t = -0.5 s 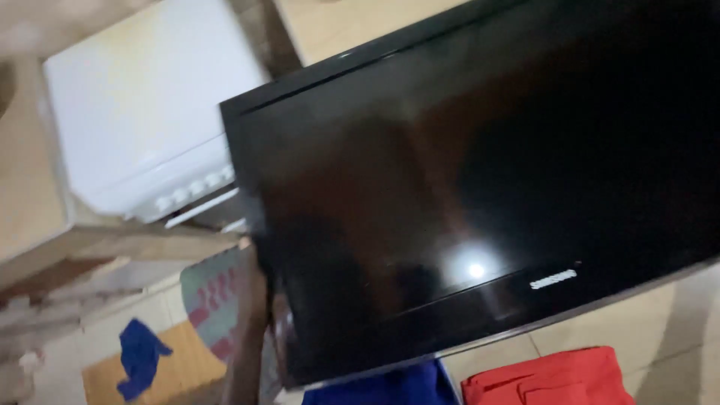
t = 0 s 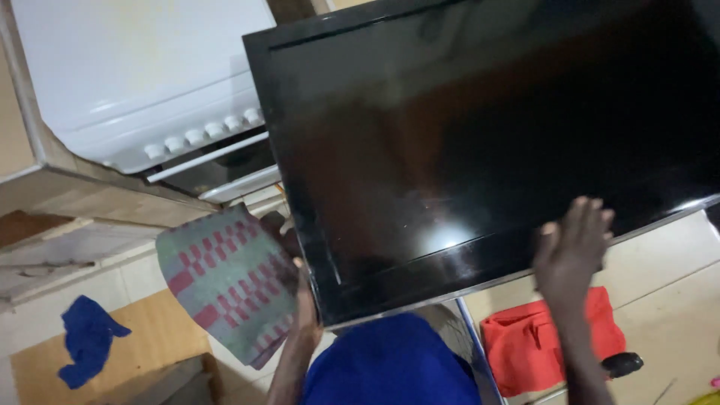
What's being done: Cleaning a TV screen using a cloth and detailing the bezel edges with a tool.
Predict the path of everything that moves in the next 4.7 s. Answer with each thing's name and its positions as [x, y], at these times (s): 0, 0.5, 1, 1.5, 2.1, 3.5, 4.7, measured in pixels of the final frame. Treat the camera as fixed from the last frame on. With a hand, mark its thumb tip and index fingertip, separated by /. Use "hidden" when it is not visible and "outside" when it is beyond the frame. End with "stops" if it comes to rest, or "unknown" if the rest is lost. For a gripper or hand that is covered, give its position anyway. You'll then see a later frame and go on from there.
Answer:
small black cleaning cloth: hidden hidden hidden [289, 188] [305, 267] [378, 258] [378, 257]
left hand: [300, 267]/[328, 269] [318, 270]/[334, 259] [325, 267]/[356, 265] [317, 266]/[351, 265] [303, 262]/[344, 259] [303, 271]/[304, 285] [307, 270]/[304, 273]
right hand: [547, 230]/[582, 204] [342, 283]/[352, 244] [316, 320]/[298, 280] [283, 207]/[279, 162] [310, 277]/[307, 277] [365, 261]/[366, 246] [363, 262]/[368, 246]

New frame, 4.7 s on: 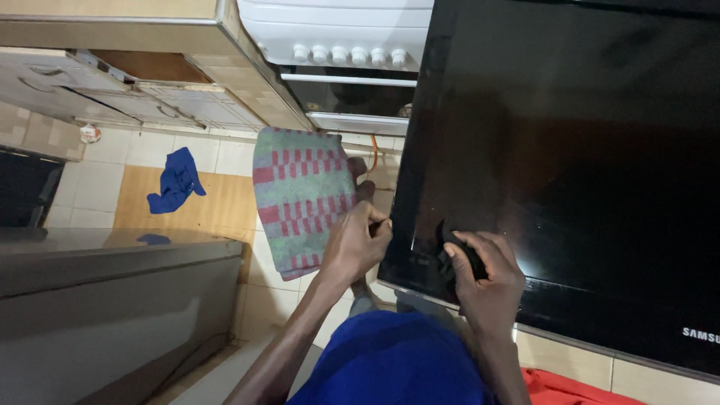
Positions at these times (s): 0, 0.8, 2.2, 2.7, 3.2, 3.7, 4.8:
small black cleaning cloth: [464, 252] [390, 271] [400, 151] stops
left hand: [384, 229]/[379, 231] [366, 236]/[393, 245] [381, 240]/[369, 260] [381, 243]/[383, 242] [382, 244]/[382, 245] [381, 248]/[382, 248] [379, 244]/[374, 257]
right hand: [446, 250]/[457, 237] [407, 304]/[384, 282] [396, 165]/[395, 159] stops

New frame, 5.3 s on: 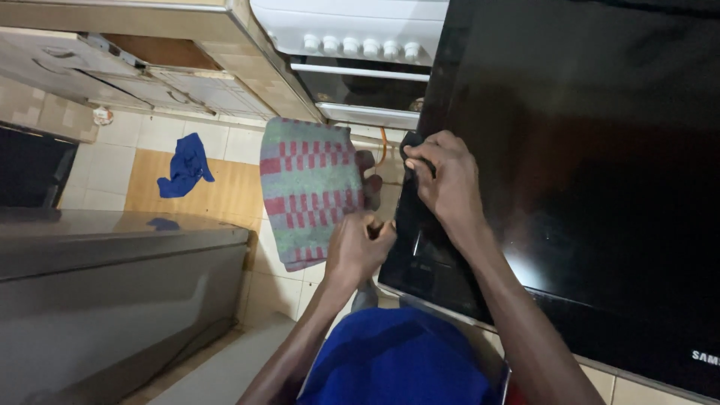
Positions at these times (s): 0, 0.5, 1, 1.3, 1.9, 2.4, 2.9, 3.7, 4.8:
left hand: [389, 227]/[373, 249] [387, 227]/[373, 249] [387, 253]/[387, 246] [388, 245]/[387, 246] [389, 248]/[384, 243] [388, 242]/[382, 238] [391, 234]/[378, 259] [397, 201]/[391, 198] [392, 206]/[395, 204]

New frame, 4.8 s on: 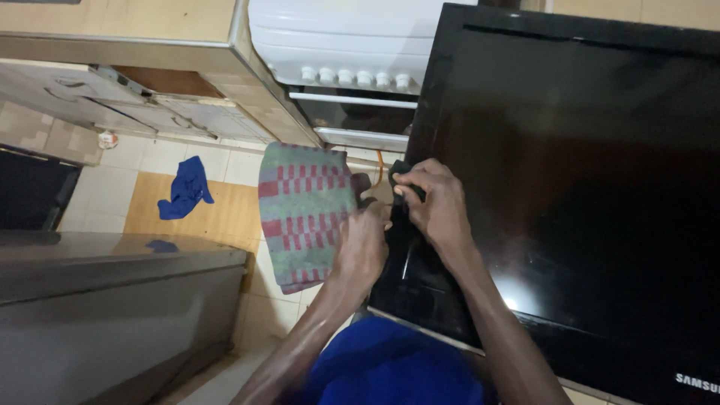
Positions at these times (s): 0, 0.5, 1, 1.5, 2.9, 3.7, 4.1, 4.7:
small black cleaning cloth: [401, 174] [400, 175] [370, 343] [393, 234] [389, 239] [387, 241] [391, 242] hidden
left hand: [385, 226]/[388, 224] [383, 269]/[384, 265] [369, 271]/[379, 282] [348, 268]/[356, 275] [426, 116]/[415, 123] [404, 130]/[412, 127] [415, 105]/[419, 103] [436, 2]/[450, 30]
right hand: [396, 186]/[395, 178] [395, 189]/[391, 179] [377, 371]/[358, 364] [392, 251]/[387, 247] [386, 259]/[383, 246] [383, 259]/[382, 247] [387, 262]/[387, 250] [382, 255]/[386, 257]

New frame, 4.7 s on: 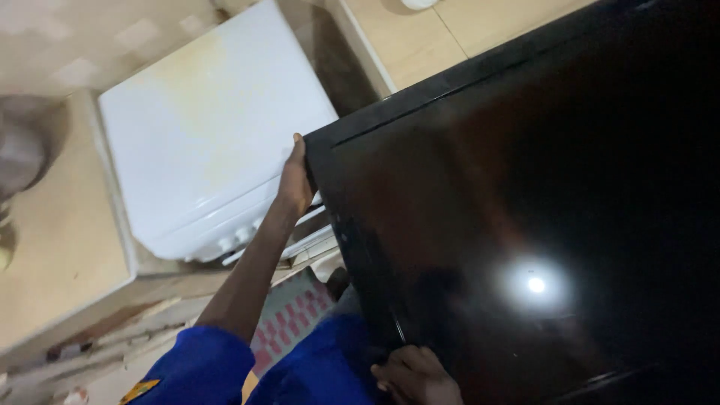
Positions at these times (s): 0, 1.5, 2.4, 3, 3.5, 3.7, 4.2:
small black cleaning cloth: hidden hidden [408, 144] [385, 126] hidden hidden hidden
left hand: [296, 138]/[323, 142] [311, 144]/[350, 169] [333, 114]/[368, 146] [358, 125]/[379, 151] [352, 105]/[379, 132] [355, 91]/[384, 120] [374, 83]/[394, 112]
right hand: [380, 382]/[385, 379] [301, 202]/[294, 200] [400, 146]/[405, 137] [380, 113]/[405, 89] [566, 2]/outside outside [387, 83]/[412, 66]

